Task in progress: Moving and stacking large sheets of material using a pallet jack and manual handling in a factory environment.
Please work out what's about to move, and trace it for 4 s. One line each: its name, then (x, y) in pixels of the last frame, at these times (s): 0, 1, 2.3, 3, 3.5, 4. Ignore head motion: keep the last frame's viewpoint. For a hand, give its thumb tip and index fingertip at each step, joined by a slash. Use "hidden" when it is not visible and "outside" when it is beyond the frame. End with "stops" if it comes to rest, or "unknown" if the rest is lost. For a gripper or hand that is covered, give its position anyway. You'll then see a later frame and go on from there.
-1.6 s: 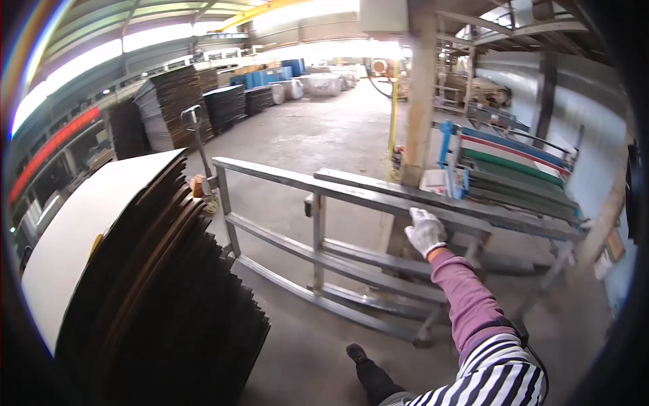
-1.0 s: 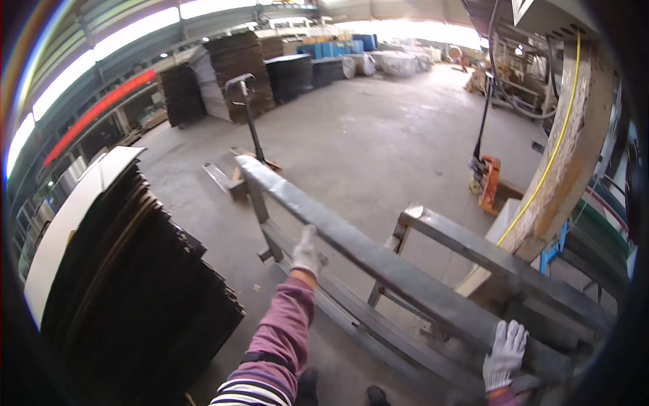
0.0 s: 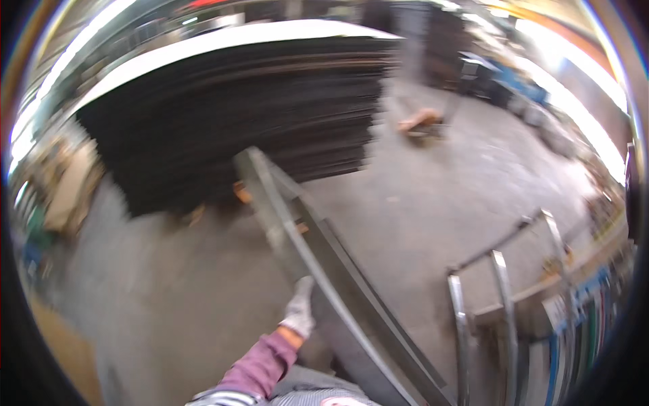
wheeled steel frame cart: (330, 279) outside outside outside outside outside

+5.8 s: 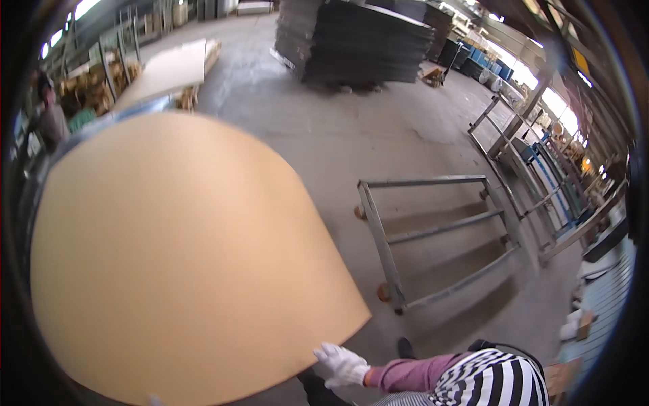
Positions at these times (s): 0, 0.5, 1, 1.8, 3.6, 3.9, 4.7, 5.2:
bunch of tan and black sheets: (182, 259) (266, 193) (486, 172) (416, 254) (401, 276) (424, 237) stops
large tan and black sheet: hidden hidden hidden hidden (165, 307) (165, 307) (165, 307) (194, 270)
left hand: outside/(158, 401) (494, 255)/(457, 243) (523, 255)/(526, 245) (379, 308)/(361, 308) (355, 313)/(342, 316) outside (230, 402)/outside (229, 390)/(225, 387)
right hand: (324, 383)/(315, 352) (384, 304)/(385, 287) (481, 278)/(472, 277) (472, 294)/(466, 300) (452, 297)/(450, 304) (438, 401)/(438, 404) (455, 342)/(455, 342) (430, 317)/(430, 305)

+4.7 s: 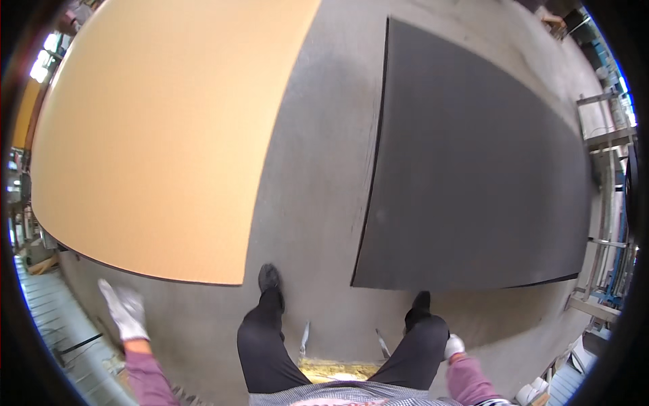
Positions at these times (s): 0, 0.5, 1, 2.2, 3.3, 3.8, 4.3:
large tan and black sheet: (162, 142) (144, 127) (624, 149) (483, 168) (466, 149) stops
large tan and black sheet: hidden (63, 90) (63, 90) (63, 90) (74, 127) (152, 128) (594, 301)
left hand: (105, 290)/(117, 299) (154, 272)/(158, 267) (574, 339)/(597, 297) (366, 228)/(346, 224) (172, 216)/(171, 213) (67, 238)/(71, 219) (558, 313)/(558, 265)
right hand: (442, 341)/(443, 339) (426, 316)/(441, 292) (410, 343)/(400, 316) (447, 282)/(439, 282) (503, 283)/(504, 302) (468, 316)/(468, 301) (480, 358)/(463, 340)

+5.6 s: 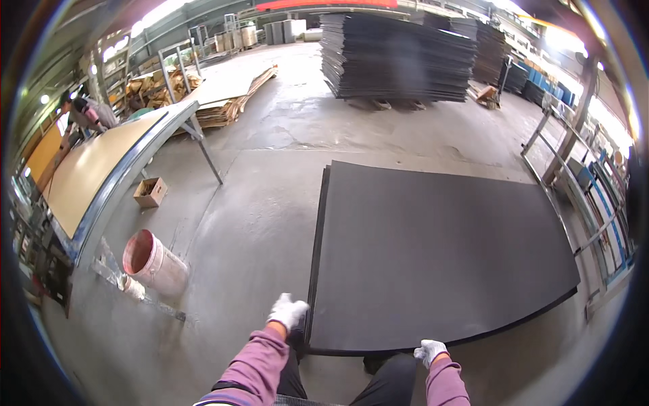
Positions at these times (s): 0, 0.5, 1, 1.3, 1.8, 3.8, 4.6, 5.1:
large tan and black sheet: (441, 254) (273, 295) (273, 295) (273, 295) (273, 295) (273, 295) hidden hidden
large tan and black sheet: (96, 167) (96, 167) (96, 167) (98, 195) (135, 202) (446, 286) (422, 244) (363, 244)
left hand: (299, 308)/(284, 296) (180, 348)/(185, 349) (181, 341)/(195, 345) (110, 288)/(122, 286) (142, 296)/(144, 294) (243, 339)/(241, 345) (292, 306)/(284, 308) (227, 399)/(220, 396)
right hand: (422, 343)/(421, 344) (434, 354)/(435, 353) (425, 332)/(421, 336) (415, 338)/(414, 338) (433, 372)/(434, 374) (440, 369)/(430, 367) (407, 356)/(408, 365) (416, 330)/(416, 337)

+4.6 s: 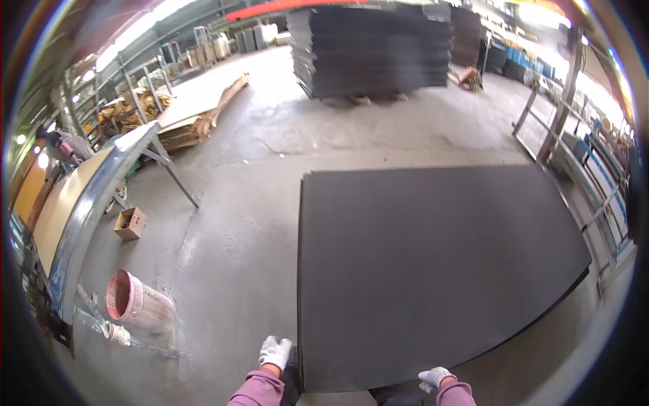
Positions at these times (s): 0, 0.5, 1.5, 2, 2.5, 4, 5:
large tan and black sheet: (431, 264) (357, 272) (357, 272) (357, 272) (357, 272) hidden hidden
large tan and black sheet: (66, 203) (66, 203) (66, 203) (94, 222) (109, 248) (461, 320) (429, 268)
left hand: (285, 341)/(277, 342) outside outside (85, 312)/(90, 320) (118, 332)/(122, 331) (169, 321)/(162, 320) (313, 347)/(302, 351)
right hand: (421, 378)/(422, 387) (429, 358)/(429, 367) (442, 365)/(437, 367) (426, 383)/(430, 386) (457, 388)/(464, 389) outside/(396, 403) (441, 383)/(446, 380)

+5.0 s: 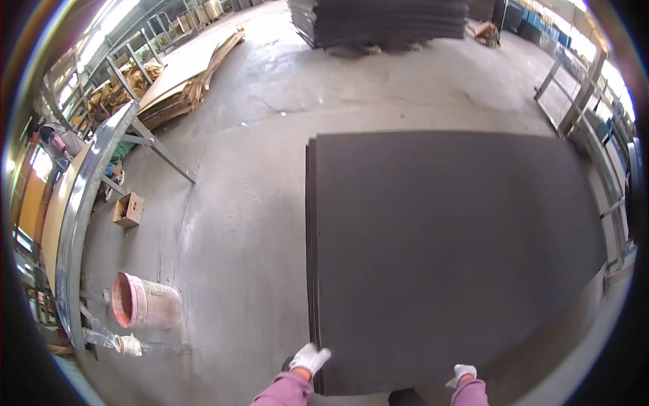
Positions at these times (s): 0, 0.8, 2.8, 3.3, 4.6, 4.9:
large tan and black sheet: (451, 254) (465, 143) hidden hidden hidden hidden
orange pallet jack: (486, 33) (486, 33) (486, 33) outside (485, 6) (481, 7)
left hand: (325, 351)/(313, 352) (138, 165)/(136, 162) outside outside outside outside
right hand: (452, 376)/(457, 372) (412, 290)/(410, 297) (518, 12)/(519, 14) outside (510, 7)/(509, 7) (501, 4)/(500, 4)

